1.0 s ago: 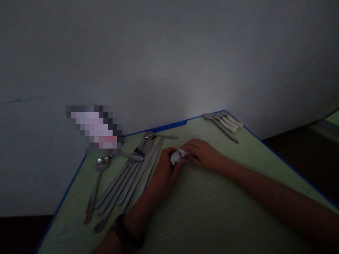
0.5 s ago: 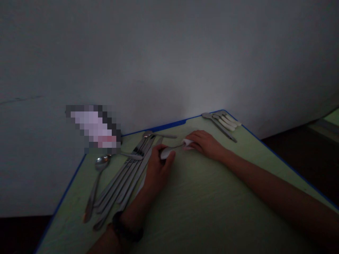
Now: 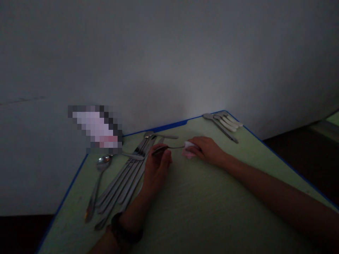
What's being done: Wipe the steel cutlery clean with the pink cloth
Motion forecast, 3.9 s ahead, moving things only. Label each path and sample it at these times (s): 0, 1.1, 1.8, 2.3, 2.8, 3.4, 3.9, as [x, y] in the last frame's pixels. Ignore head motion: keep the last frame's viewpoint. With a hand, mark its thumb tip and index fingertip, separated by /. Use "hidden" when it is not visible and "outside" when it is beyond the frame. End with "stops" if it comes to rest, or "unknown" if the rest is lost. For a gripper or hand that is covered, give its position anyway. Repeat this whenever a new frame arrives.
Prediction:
pink and white cloth: [189, 149] [189, 139] [194, 138] [195, 138] [202, 151] [203, 171] [201, 183]
large steel spoon: [177, 147] [169, 148] [175, 151] [168, 148] [177, 150] [187, 122] [190, 127]
left hand: [168, 151]/[166, 147] [145, 149]/[155, 155] [154, 151]/[164, 154] [141, 149]/[151, 154] [147, 149]/[162, 153] [174, 155]/[172, 147] [196, 181]/[197, 181]
right hand: [188, 150]/[187, 146] [191, 141]/[188, 134] [197, 134]/[195, 139] [195, 134]/[197, 140] [198, 132]/[191, 143] [202, 127]/[193, 128] [199, 130]/[193, 128]

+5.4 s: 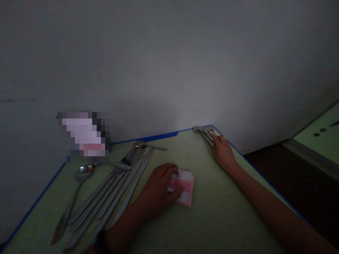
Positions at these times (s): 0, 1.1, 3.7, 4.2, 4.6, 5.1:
pink and white cloth: [183, 187] [184, 186] [137, 190] stops
large round steel spoon: [73, 199] [73, 199] [58, 218] [72, 204] [83, 193] [93, 174]
small steel spoon: [113, 164] [113, 164] [113, 164] [114, 167] [115, 170] [108, 180]
small steel spoon: [150, 147] [150, 147] [143, 160] stops
left hand: [177, 188]/[181, 175] [178, 188]/[181, 175] [94, 185]/[97, 178] unknown
right hand: [216, 143]/[211, 134] [211, 144]/[209, 138] [160, 161]/[158, 158] [159, 163]/[162, 161] [161, 165]/[165, 165] [161, 164]/[165, 163]

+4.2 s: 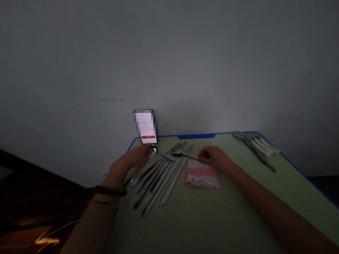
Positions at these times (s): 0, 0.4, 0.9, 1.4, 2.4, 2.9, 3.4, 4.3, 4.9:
pink and white cloth: [202, 175] [202, 175] [202, 175] [202, 175] [202, 175] [202, 175] [199, 178] [197, 188] [248, 147]
large round steel spoon: [142, 173] [148, 168] [156, 156] [150, 151] [146, 163] hidden hidden [166, 169] [206, 161]
small steel spoon: [164, 155] [165, 156] [162, 163] [157, 144] [167, 149] [170, 157] stops
right hand: [198, 159]/[200, 158] [200, 162]/[203, 163] [200, 161]/[203, 161] [200, 161]/[203, 161] [200, 160]/[203, 158] [199, 162]/[201, 157] [191, 158]/[198, 153] [200, 172]/[202, 167] [229, 146]/[228, 144]

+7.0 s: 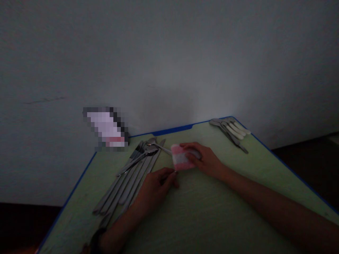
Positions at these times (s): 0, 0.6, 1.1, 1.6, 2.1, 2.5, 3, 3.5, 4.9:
pink and white cloth: [183, 157] [185, 154] [190, 144] [193, 146] [188, 151] [194, 141] [192, 149] [191, 155] [198, 143]
large round steel spoon: [172, 174] [176, 171] [172, 162] [176, 165] [178, 167] [177, 164] [177, 166] [180, 170] [188, 163]
left hand: [176, 174]/[177, 184] [174, 175]/[176, 181] [171, 170]/[172, 168] [174, 173]/[175, 171] [175, 175]/[177, 172] [173, 175]/[175, 169] [174, 175]/[176, 170] [176, 179]/[178, 173] [181, 187]/[176, 197]
right hand: [189, 156]/[181, 147] [188, 154]/[185, 146] [195, 148]/[190, 143] [196, 147]/[191, 142] [191, 150]/[188, 147] [199, 140]/[197, 137] [197, 146]/[190, 145] [188, 162]/[186, 154] [199, 140]/[196, 141]

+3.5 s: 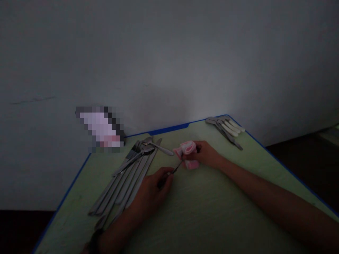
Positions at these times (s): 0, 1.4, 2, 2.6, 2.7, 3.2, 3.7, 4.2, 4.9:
pink and white cloth: [187, 153] [194, 141] [186, 149] [188, 146] [189, 146] [190, 144] [192, 140] [187, 151] [188, 149]
large round steel spoon: [176, 168] [184, 161] [182, 166] [182, 165] [182, 165] [180, 160] [178, 163] [177, 169] [181, 166]
left hand: [173, 176]/[175, 172] [177, 184]/[172, 195] [176, 180]/[177, 183] [177, 186]/[175, 187] [176, 186]/[174, 188] [171, 179]/[176, 173] [172, 183]/[175, 183] [171, 188]/[177, 192] [176, 188]/[185, 187]
right hand: [184, 160]/[182, 152] [194, 138]/[191, 139] [187, 145]/[187, 152] [190, 144]/[186, 145] [190, 142]/[187, 143] [190, 142]/[189, 140] [196, 135]/[192, 136] [186, 152]/[184, 149] [191, 143]/[185, 154]

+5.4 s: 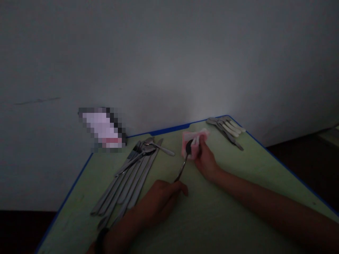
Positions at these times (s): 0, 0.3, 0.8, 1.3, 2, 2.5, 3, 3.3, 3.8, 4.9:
pink and white cloth: [194, 144] [189, 146] [186, 147] [193, 141] [186, 143] [188, 145] [181, 149] [176, 156] stops
large round steel spoon: [183, 166] [181, 166] [180, 166] [185, 163] [179, 159] [180, 164] [180, 152] [176, 147] [179, 147] [179, 150]
left hand: [179, 192]/[187, 195] [180, 189]/[186, 191] [177, 185]/[182, 183] [180, 180]/[180, 170] [177, 178]/[180, 170] [179, 181]/[183, 173] [178, 177]/[176, 188] [178, 176]/[177, 188] [178, 177]/[181, 182] [180, 180]/[178, 193]
right hand: [202, 136]/[191, 139] [194, 138]/[187, 141] [188, 149]/[186, 144] [193, 138]/[192, 136] [193, 140]/[189, 139] [189, 144]/[189, 144] [183, 153]/[182, 152] [178, 163]/[178, 159] [180, 163]/[178, 155] [181, 157]/[179, 158]

